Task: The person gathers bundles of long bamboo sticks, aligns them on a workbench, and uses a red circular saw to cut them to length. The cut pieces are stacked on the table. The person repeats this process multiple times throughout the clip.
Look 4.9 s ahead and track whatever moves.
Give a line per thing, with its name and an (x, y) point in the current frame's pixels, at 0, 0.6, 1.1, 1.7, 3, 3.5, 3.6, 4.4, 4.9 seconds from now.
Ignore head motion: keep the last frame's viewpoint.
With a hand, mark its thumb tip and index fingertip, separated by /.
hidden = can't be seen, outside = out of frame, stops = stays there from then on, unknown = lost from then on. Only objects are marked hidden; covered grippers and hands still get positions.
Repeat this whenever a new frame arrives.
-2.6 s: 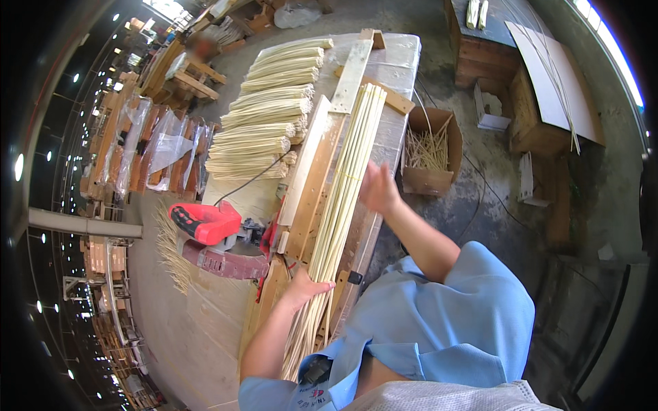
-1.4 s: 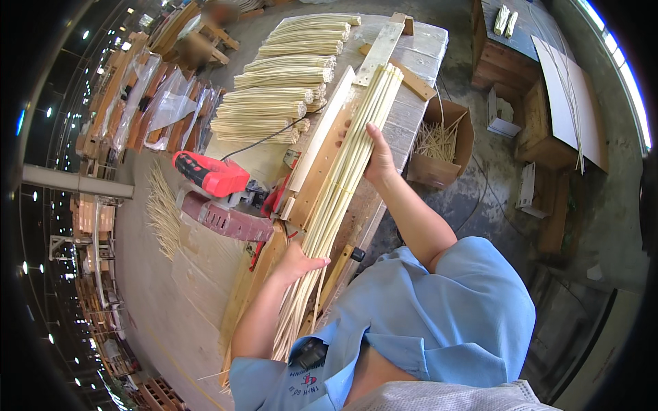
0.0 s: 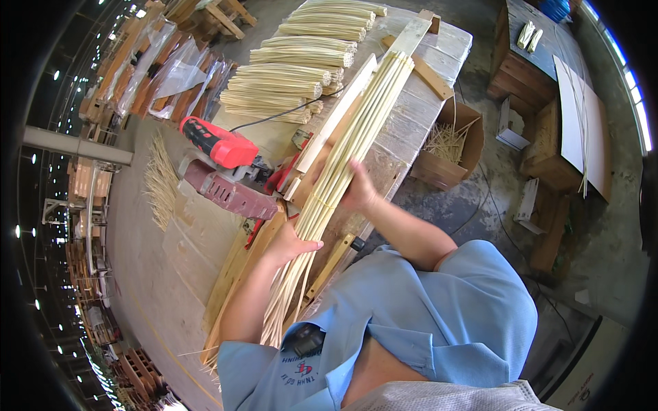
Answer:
bundle of long bamboo sticks: (318, 209) (322, 201) (330, 222) (299, 213) (300, 199) (309, 177) (310, 176) (294, 202) (319, 161)
left hand: (321, 245)/(320, 224) (321, 240)/(316, 217) (325, 257)/(307, 235) (290, 246)/(273, 230) (293, 248)/(263, 230) (290, 225)/(264, 211) (290, 226)/(265, 213) (290, 227)/(265, 215) (290, 222)/(266, 212)
right hand: (350, 158)/(322, 147) (335, 195)/(315, 184) (369, 177)/(332, 157) (347, 176)/(323, 157) (352, 134)/(335, 129) (351, 127)/(333, 120) (351, 129)/(331, 120) (349, 106)/(346, 93) (370, 88)/(373, 93)

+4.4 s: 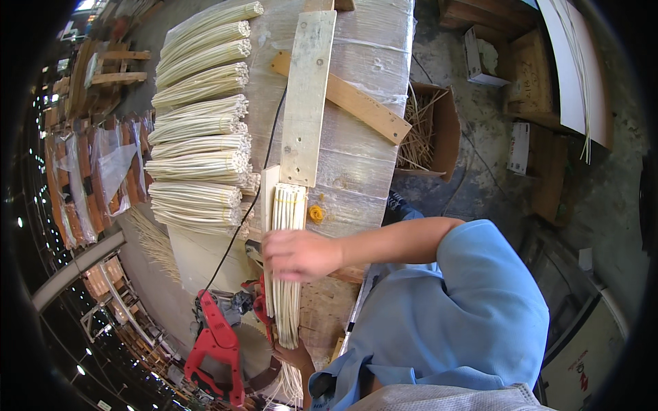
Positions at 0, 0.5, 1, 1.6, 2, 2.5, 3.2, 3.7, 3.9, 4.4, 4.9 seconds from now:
bundle of long bamboo sticks: (286, 308) (287, 309) (287, 315) stops
left hand: (295, 334)/(272, 336) (293, 332)/(272, 336) (294, 333)/(272, 337) (302, 326)/(277, 331) (303, 324)/(274, 329) (301, 327)/(277, 329) (301, 328)/(281, 329) (300, 325)/(276, 327) stops
right hand: (281, 273)/(268, 262) (290, 214)/(297, 216) (291, 209)/(299, 211) (298, 202)/(301, 199) (301, 196)/(306, 189) (289, 190)/(305, 187) (295, 194)/(307, 189) (291, 185)/(306, 178) (297, 188)/(306, 179) (293, 189)/(307, 182) (295, 186)/(305, 171)

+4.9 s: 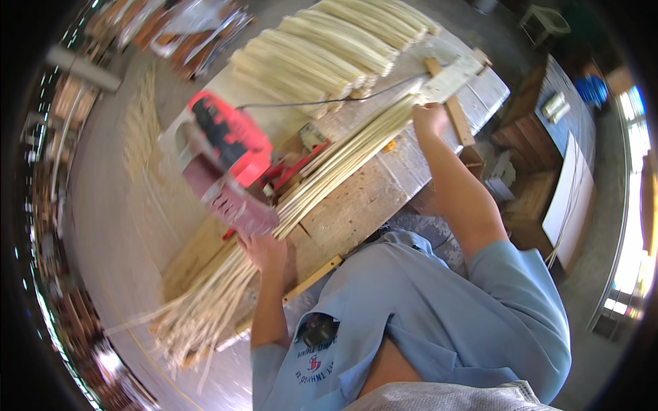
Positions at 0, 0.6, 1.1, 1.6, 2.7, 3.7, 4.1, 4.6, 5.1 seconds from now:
bundle of long bamboo sticks: (292, 209) (297, 205) (302, 230) (321, 250) (321, 257) (297, 211) (300, 203) (302, 193) (301, 191)
left hand: (275, 235)/(258, 216) (279, 231)/(262, 215) (292, 250)/(274, 236) (310, 271)/(294, 248) (308, 282)/(292, 258) (271, 252)/(250, 230) (274, 241)/(255, 222) (277, 237)/(251, 215) (274, 237)/(251, 215)
right hand: (416, 107)/(425, 107) (346, 186)/(312, 159) (378, 195)/(373, 198) (389, 222)/(368, 183) (348, 261)/(325, 216) (370, 177)/(351, 145) (355, 159)/(335, 144) (346, 157)/(332, 142) (346, 156)/(333, 138)

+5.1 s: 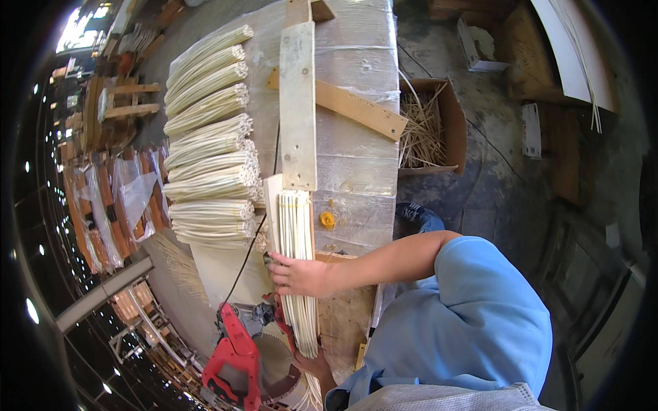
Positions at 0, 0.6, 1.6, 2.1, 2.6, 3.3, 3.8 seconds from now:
bundle of long bamboo sticks: (302, 321) (308, 328) (312, 340) (311, 339) (312, 353) (309, 335) (309, 334)
left hand: (318, 344)/(294, 345) (326, 336)/(296, 335) (325, 340)/(294, 344) (325, 341)/(295, 343) (327, 367)/(307, 372) (325, 338)/(294, 341) (325, 338)/(299, 338)
right hand: (300, 288)/(279, 285) (313, 289)/(280, 273) (289, 310)/(286, 307) stops

